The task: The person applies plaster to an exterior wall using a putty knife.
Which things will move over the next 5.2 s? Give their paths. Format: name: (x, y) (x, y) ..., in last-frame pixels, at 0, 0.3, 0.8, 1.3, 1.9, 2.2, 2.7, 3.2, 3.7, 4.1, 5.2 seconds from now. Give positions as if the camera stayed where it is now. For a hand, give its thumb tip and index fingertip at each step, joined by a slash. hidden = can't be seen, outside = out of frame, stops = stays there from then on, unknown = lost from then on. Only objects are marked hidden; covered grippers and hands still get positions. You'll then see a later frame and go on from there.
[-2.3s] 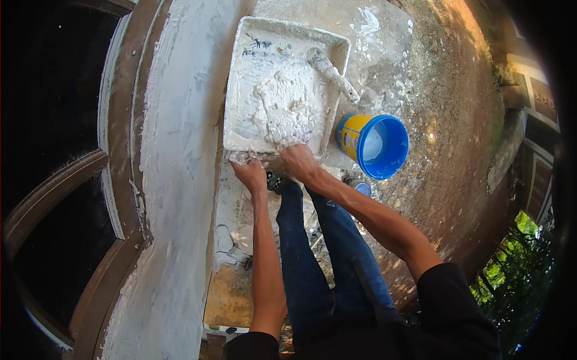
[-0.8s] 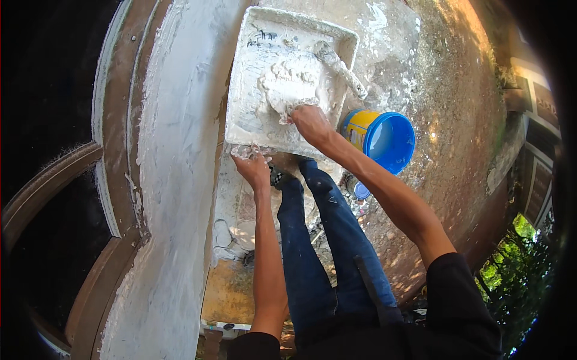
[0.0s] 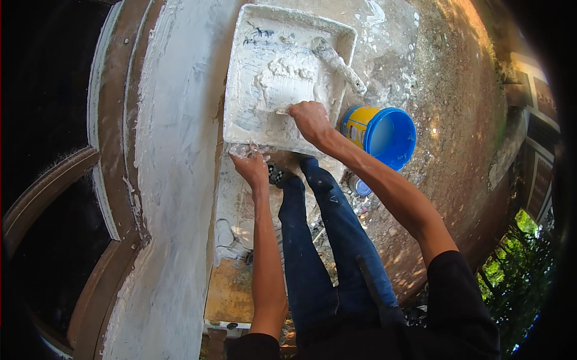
plaster-covered wide putty knife: (285, 110) (284, 74) (283, 62) (288, 118) (285, 139) (295, 149) (289, 123) (280, 76) (284, 46) (282, 105) (312, 85)
right hand: (297, 116)/(296, 116) (299, 80)/(299, 80) (301, 69)/(301, 71) (287, 137)/(288, 138) (294, 151)/(296, 150) (306, 152)/(307, 151) (303, 128)/(302, 128) (291, 77)/(291, 77) (300, 53)/(300, 52) (284, 123)/(284, 121) (316, 98)/(317, 103)

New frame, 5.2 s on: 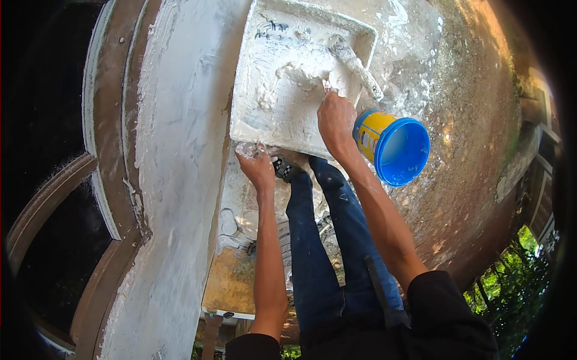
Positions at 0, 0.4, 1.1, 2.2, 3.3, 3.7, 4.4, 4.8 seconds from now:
plaster-covered wide putty knife: (326, 86) (303, 116) (318, 113) outside outside outside outside hidden
left hand: (261, 144)/(243, 138) (259, 143)/(245, 138) (252, 172)/(248, 164) outside/(167, 349) outside/(190, 356) stops
right hand: (329, 100)/(329, 105) (307, 135)/(307, 138) (328, 120)/(318, 114) outside outside outside outside unknown

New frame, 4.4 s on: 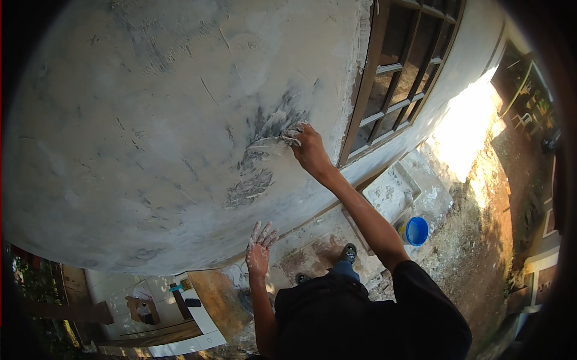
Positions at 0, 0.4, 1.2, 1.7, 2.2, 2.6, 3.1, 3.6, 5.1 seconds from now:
plaster-covered wide putty knife: (278, 139) (307, 115) (276, 155) (285, 142) (268, 152) (298, 116) (257, 166) (295, 121) (262, 165)
left hand: (250, 239)/(260, 222) (252, 240)/(261, 223) (246, 250)/(253, 232) (252, 250)/(258, 232) (249, 255)/(255, 237) (247, 261)/(253, 240) (242, 257)/(245, 241) (243, 255)/(247, 237) (242, 252)/(246, 237)
right hand: (295, 146)/(288, 138) (324, 123)/(320, 113) (291, 166)/(285, 158) (289, 161)/(287, 148) (284, 166)/(278, 156) (314, 127)/(311, 116) (259, 184)/(259, 172) (284, 148)/(290, 143) (257, 186)/(260, 180)

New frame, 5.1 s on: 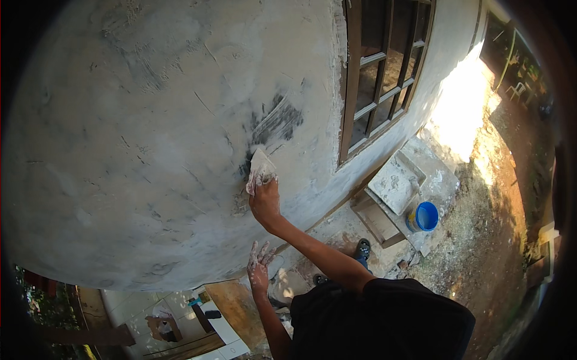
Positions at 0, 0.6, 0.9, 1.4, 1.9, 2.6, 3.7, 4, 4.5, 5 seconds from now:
plaster-covered wide putty knife: (261, 170) (249, 180) (288, 144) (297, 132) (300, 135) (268, 174) (254, 164) (280, 106) (260, 148) (296, 133)
left hand: (253, 258)/(256, 243) (255, 253)/(257, 239) (255, 255)/(258, 239) (251, 257)/(254, 242) (250, 256)/(252, 240) (251, 261)/(252, 246) (288, 264)/(278, 234) (285, 247)/(279, 232) (286, 246)/(280, 232) (279, 250)/(274, 232)
right hand: (259, 191)/(261, 185) (257, 197)/(257, 188) (278, 169)/(281, 164) (290, 160)/(290, 152) (292, 161)/(291, 151) (285, 181)/(281, 173) (279, 175)/(271, 165) (298, 114)/(296, 100) (280, 154)/(275, 141) (300, 142)/(297, 134)

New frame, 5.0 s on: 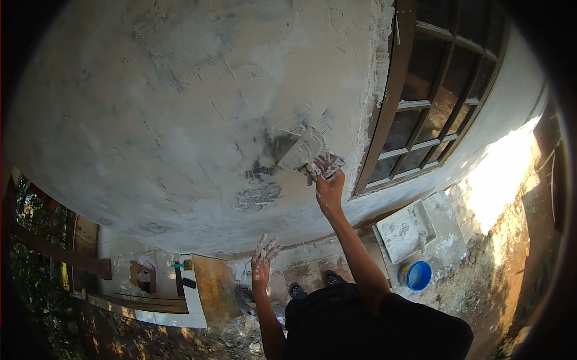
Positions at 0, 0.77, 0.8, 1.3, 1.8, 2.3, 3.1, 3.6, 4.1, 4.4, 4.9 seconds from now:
plaster-covered wide putty knife: (313, 157) (321, 148) (312, 150) (308, 137) (314, 141) (352, 139) (303, 143) (296, 140) (317, 141) (310, 173) (310, 177)
left hand: (261, 254)/(265, 237) (247, 248)/(257, 236) (247, 248)/(257, 235) (242, 246)/(253, 235) (240, 245)/(252, 234) (242, 245)/(254, 234) (242, 242)/(255, 232) (246, 241)/(263, 232) (246, 242)/(264, 234) (245, 242)/(262, 234) (250, 242)/(264, 235)
right hand: (313, 167)/(314, 159) (307, 169)/(314, 161) (298, 173)/(304, 165) (295, 165)/(299, 161) (330, 151)/(332, 148) (341, 163)/(344, 152) (319, 160)/(317, 158) (298, 158)/(296, 155) (307, 160)/(305, 155) (303, 183)/(301, 178) (299, 190)/(297, 185)

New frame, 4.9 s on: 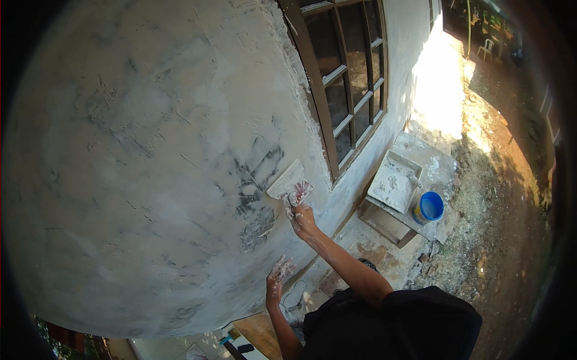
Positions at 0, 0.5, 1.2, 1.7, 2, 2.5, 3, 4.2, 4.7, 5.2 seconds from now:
plaster-covered wide putty knife: (290, 184) (275, 205) (279, 201) (282, 208) (274, 196) (259, 196) (258, 204) (266, 194) (268, 219) (272, 187)
left hand: (276, 271)/(283, 258) (279, 275)/(282, 264) (281, 280)/(280, 270) (283, 281)/(285, 268) (282, 280)/(284, 269) (284, 280)/(284, 267) (284, 284)/(283, 272) (279, 288)/(280, 277) (279, 248)/(270, 238) (271, 209)/(269, 204)
right hand: (288, 200)/(284, 197) (278, 219)/(275, 216) (283, 219)/(281, 219) (285, 219)/(283, 216) (279, 207)/(277, 208) (273, 203)/(273, 206) (262, 226)/(262, 224) (270, 218)/(270, 218) (280, 240)/(280, 236) (316, 200)/(311, 191)

